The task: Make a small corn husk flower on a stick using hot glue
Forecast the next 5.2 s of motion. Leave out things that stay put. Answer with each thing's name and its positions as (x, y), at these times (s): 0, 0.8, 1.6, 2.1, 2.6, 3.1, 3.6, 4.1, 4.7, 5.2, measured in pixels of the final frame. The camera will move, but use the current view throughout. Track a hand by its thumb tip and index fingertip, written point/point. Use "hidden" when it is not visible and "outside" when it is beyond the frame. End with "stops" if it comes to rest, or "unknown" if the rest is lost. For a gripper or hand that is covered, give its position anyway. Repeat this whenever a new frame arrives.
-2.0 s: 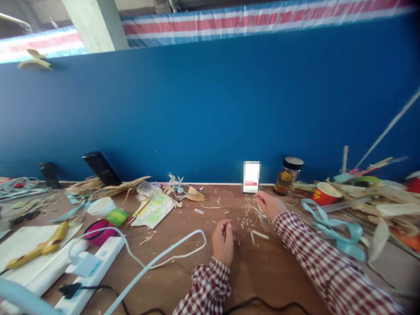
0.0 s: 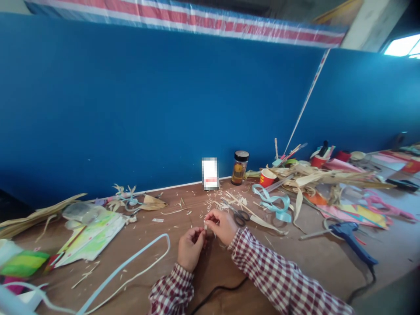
small corn husk petal: (205, 227) (203, 225) stops
small corn husk petal: (214, 231) (214, 231) (214, 231) (214, 232) (205, 224) (205, 226) (205, 222) (202, 222) (204, 230) (205, 226)
right hand: (208, 221)/(205, 221) (208, 221)/(206, 218) (215, 231)/(212, 225) (216, 227)/(212, 225) (208, 222)/(205, 216) stops

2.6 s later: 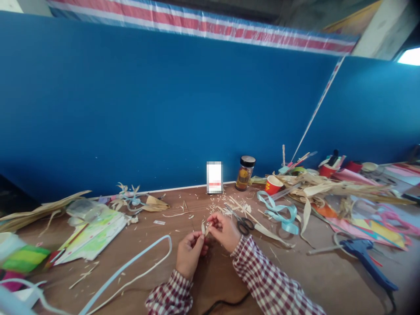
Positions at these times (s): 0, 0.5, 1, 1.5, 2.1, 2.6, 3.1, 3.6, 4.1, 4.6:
right hand: (210, 228)/(208, 221) (210, 229)/(208, 223) (210, 229)/(208, 223) (210, 229)/(207, 228) (210, 228)/(208, 229) (210, 230)/(208, 227) (211, 230)/(209, 224) (209, 231)/(209, 231) (207, 231)/(207, 226) (208, 231)/(209, 226)

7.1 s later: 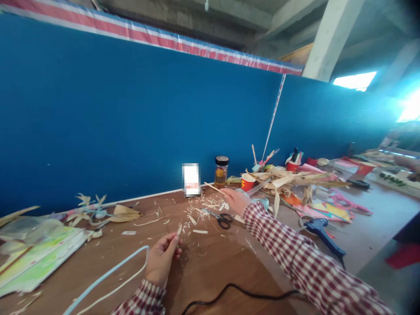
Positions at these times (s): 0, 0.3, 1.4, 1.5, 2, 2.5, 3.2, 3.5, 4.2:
thin wooden stick: (220, 191) (187, 228) (185, 235) (185, 234) (183, 237) (186, 235) stops
small corn husk petal: (179, 230) (179, 231) (185, 242) (185, 242) (184, 235) (188, 235) (187, 241) (188, 240) (184, 241)
left hand: (180, 236)/(179, 234) (179, 235)/(178, 235) (188, 240)/(190, 244) (188, 240)/(189, 245) (185, 238)/(186, 241) (188, 240)/(189, 247) (189, 240)/(190, 245) (190, 241)/(191, 246) (188, 241)/(188, 244)
right hand: (227, 195)/(223, 194) (194, 223)/(191, 225) (191, 238)/(184, 239) (192, 237)/(184, 237) (189, 240)/(185, 227) (190, 238)/(183, 243) (190, 238)/(186, 242) (194, 232)/(191, 237) (192, 236)/(188, 237)

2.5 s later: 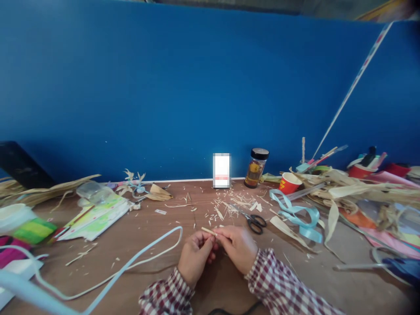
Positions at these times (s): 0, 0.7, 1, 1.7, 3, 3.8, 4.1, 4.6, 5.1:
thin wooden stick: (215, 234) (215, 234) (217, 232) (217, 231) (215, 235) (216, 236) (221, 230) (217, 235) (239, 209)
left hand: (215, 236)/(215, 242) (216, 237)/(216, 241) (217, 237)/(217, 242) (215, 237)/(215, 240) (211, 234)/(209, 232) (216, 238)/(216, 240) stops
right hand: (217, 234)/(210, 236) (217, 234)/(212, 237) (221, 229)/(218, 232) (220, 233)/(215, 232) (218, 235)/(214, 224) (217, 236)/(212, 232) (224, 226)/(218, 227) (219, 235)/(214, 235) (240, 212)/(237, 213)

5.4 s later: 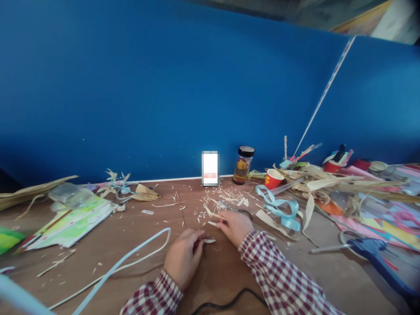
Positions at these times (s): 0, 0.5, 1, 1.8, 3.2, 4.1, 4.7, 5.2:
thin wooden stick: (219, 217) (221, 213) (209, 205) (208, 223) (203, 228) (203, 230) (203, 229) (210, 220)
small corn husk petal: hidden (193, 232) (193, 232) (197, 221) (200, 222) (200, 231) (200, 232) (196, 227)
left hand: (200, 240)/(207, 234) (187, 228)/(193, 221) (187, 228)/(189, 222) (199, 232)/(200, 225) (199, 229)/(200, 230) (203, 231)/(204, 234) (202, 231)/(203, 238) (194, 231)/(198, 226)
right hand: (218, 224)/(219, 222) (221, 216)/(222, 218) (210, 210)/(211, 212) (204, 225)/(204, 224) (206, 231)/(200, 219) (206, 230)/(198, 229) (205, 228)/(199, 230) (211, 219)/(211, 208)

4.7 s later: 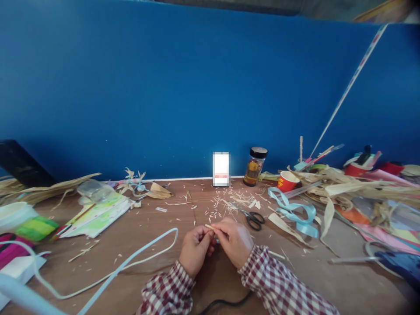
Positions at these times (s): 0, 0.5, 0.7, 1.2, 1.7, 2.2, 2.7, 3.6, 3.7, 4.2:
thin wooden stick: (215, 229) (223, 220) (219, 226) (221, 223) (218, 229) (216, 233) (230, 208) (217, 227) (218, 227) (227, 224)
left hand: (215, 231)/(216, 238) (207, 230)/(211, 225) (208, 235)/(214, 227) (211, 232)/(212, 230) (214, 229)/(216, 232) (210, 230)/(211, 242) (208, 225)/(211, 232) (216, 232)/(216, 238) (217, 233)/(216, 240) (218, 237)/(218, 243)
right hand: (217, 228)/(211, 230) (224, 219)/(223, 208) (221, 226)/(220, 213) (223, 223)/(220, 216) (220, 226)/(218, 230) (217, 230)/(211, 234) (231, 212)/(226, 208) (217, 227)/(216, 233) (218, 227)/(217, 231) (222, 227)/(219, 225)

